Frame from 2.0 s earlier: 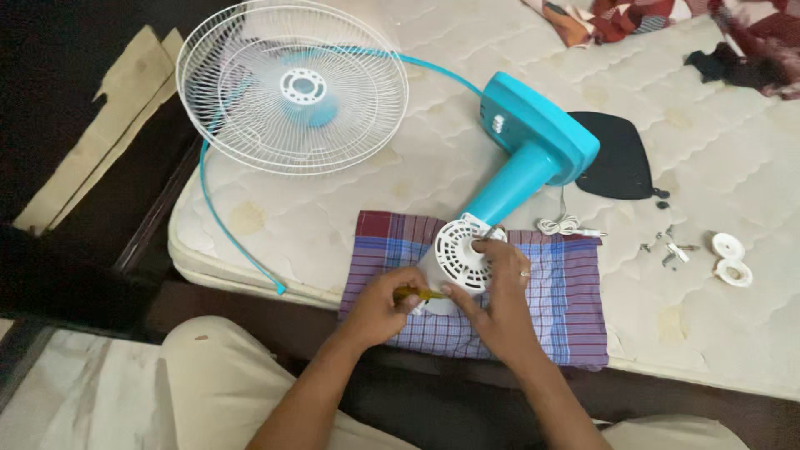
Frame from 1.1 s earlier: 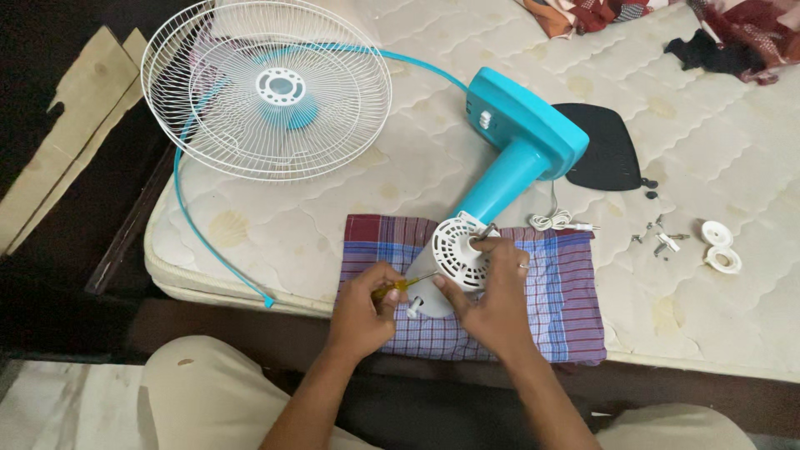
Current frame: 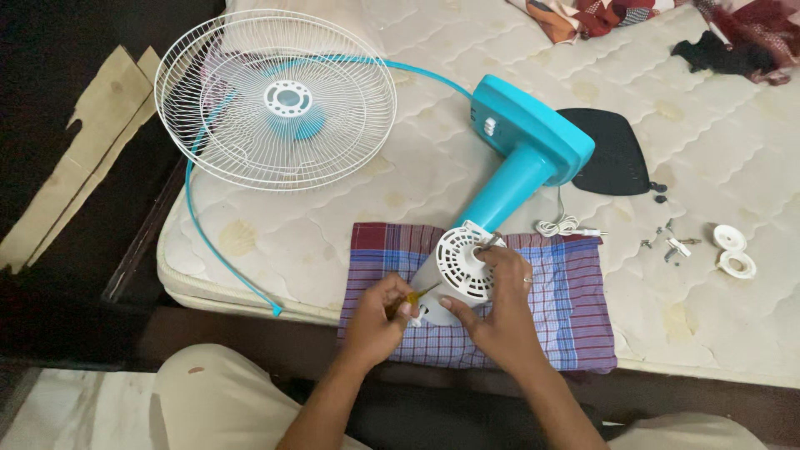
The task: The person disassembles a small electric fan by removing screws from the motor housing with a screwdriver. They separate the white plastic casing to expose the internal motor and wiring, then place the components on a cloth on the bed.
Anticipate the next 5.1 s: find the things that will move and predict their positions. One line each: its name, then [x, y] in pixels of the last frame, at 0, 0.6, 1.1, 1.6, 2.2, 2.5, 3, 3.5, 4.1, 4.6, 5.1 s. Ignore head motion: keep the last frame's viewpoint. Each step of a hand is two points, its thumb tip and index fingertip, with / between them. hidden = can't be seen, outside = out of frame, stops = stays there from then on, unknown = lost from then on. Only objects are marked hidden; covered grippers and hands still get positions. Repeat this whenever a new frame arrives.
left hand: [411, 305]/[413, 303] [397, 301]/[405, 294] [419, 303]/[424, 306] [413, 303]/[418, 298] [396, 305]/[402, 296] [413, 309]/[416, 304] [388, 323]/[394, 309] [420, 304]/[421, 296] [413, 301]/[415, 295] [415, 300]/[415, 296] [404, 304]/[408, 299]

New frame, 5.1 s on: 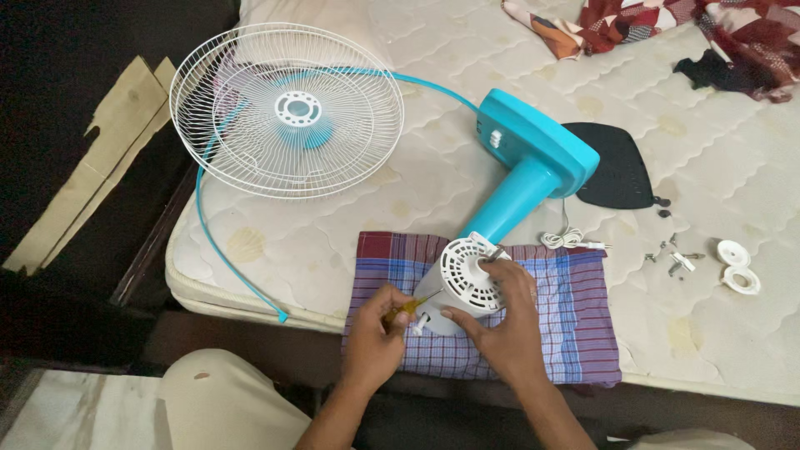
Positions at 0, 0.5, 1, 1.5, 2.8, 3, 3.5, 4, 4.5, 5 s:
round white vented motor cover: [472, 274] [467, 273] [464, 274] [464, 273] [470, 281] [475, 281] [480, 279] [484, 274] [568, 242] [642, 280]
white fan motor housing with motor: [439, 301] [439, 300] [437, 302] [438, 304] [444, 304] [448, 300] [449, 296] [453, 297] [476, 293] [478, 295]
left hand: [409, 312]/[412, 307] [417, 324]/[421, 312] [412, 321]/[415, 312] [411, 319]/[417, 312] [407, 310]/[410, 297] [415, 301]/[413, 304] [461, 317]/[428, 290] [461, 325]/[430, 296] [467, 324]/[435, 292] [469, 325]/[436, 294]
right hand: [446, 315]/[481, 267] [441, 314]/[480, 268] [441, 316]/[475, 268] [441, 316]/[477, 267] [436, 329]/[484, 276] [447, 323]/[487, 275] [462, 317]/[496, 274] [466, 306]/[497, 265] [532, 279]/[586, 242] [616, 289]/[662, 280]

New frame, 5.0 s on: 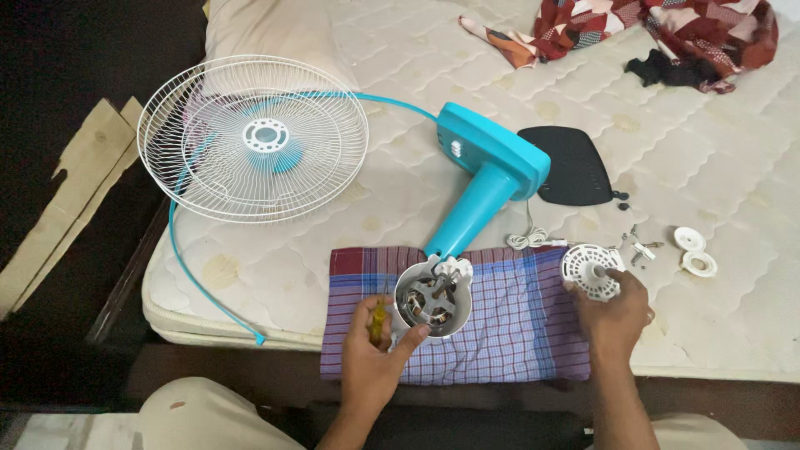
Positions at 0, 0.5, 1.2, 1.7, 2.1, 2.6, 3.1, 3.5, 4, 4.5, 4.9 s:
yellow-handled screwdriver: [378, 321] [379, 322] [341, 335] [360, 343] [336, 330] [376, 349] [367, 333] [359, 329] [356, 324] stops
white fan motor housing with motor: [432, 299] [426, 299] [422, 308] [422, 305] [409, 307] [414, 323] [407, 313] [401, 310] [399, 301] [394, 296] [392, 294]
left hand: [425, 328]/[394, 301] [422, 333]/[395, 303] [354, 321]/[361, 336] [381, 317]/[379, 327] [362, 304]/[359, 311] [381, 306]/[413, 312] [408, 314]/[387, 310] [395, 309]/[382, 313] [389, 303]/[378, 312] [393, 307]/[370, 305] [391, 308]/[367, 298]
right hand: [570, 282]/[611, 270] [439, 298]/[448, 263] [442, 291]/[450, 280] [442, 298]/[450, 292] [423, 315]/[429, 308] [426, 337]/[441, 312] [422, 342]/[425, 353] [418, 332]/[416, 358] [421, 327]/[421, 359] stops

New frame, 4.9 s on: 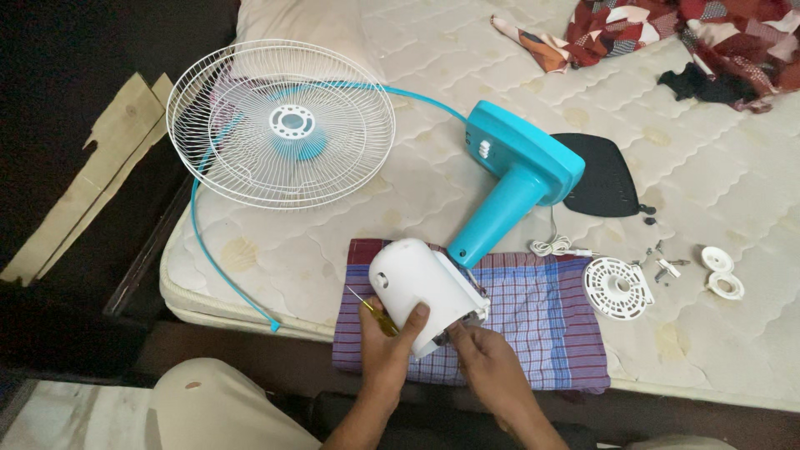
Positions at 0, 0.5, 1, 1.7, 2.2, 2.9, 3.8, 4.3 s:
left hand: [422, 305]/[394, 294] [417, 304]/[396, 297] [423, 306]/[396, 295] [423, 301]/[403, 300] [421, 307]/[398, 295] [414, 297]/[397, 299] [414, 300]/[394, 300] [405, 297]/[388, 303]
right hand: [453, 324]/[447, 357] [452, 323]/[451, 361] [454, 323]/[453, 351] [457, 325]/[454, 348] [456, 326]/[454, 346] [453, 323]/[456, 353] [446, 319]/[440, 344] [440, 317]/[432, 328]

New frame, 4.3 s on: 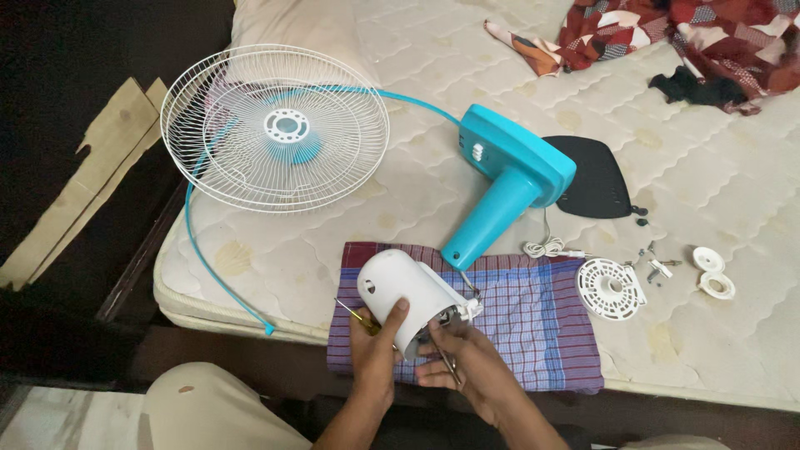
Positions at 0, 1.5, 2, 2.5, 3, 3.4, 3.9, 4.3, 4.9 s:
right hand: [436, 320]/[428, 332] [432, 317]/[420, 318] [430, 323]/[424, 316] [433, 323]/[427, 312] [434, 319]/[433, 310] [439, 320]/[433, 315] [444, 319]/[435, 315] [442, 318]/[431, 317] [446, 320]/[433, 323]

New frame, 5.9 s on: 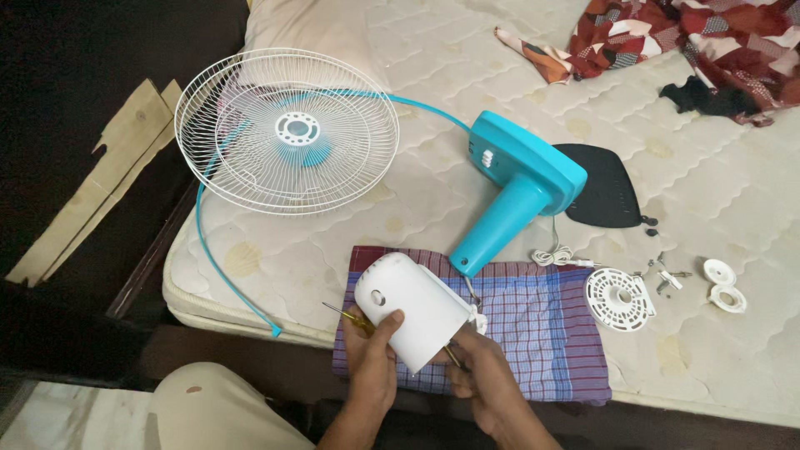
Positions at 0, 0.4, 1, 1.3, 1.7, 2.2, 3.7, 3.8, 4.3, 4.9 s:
yellow-handled screwdriver: [356, 321] [354, 324] [345, 317] [347, 317] [343, 320] [339, 324] [344, 318] [343, 319] [356, 319] [359, 318]
left hand: [397, 314]/[375, 300] [394, 314]/[373, 301] [366, 297]/[368, 306] [362, 298]/[374, 301] [354, 298]/[366, 303] [361, 298]/[362, 307] [369, 299]/[367, 301] [370, 298]/[364, 303] [395, 310]/[380, 302] [400, 316]/[379, 299]

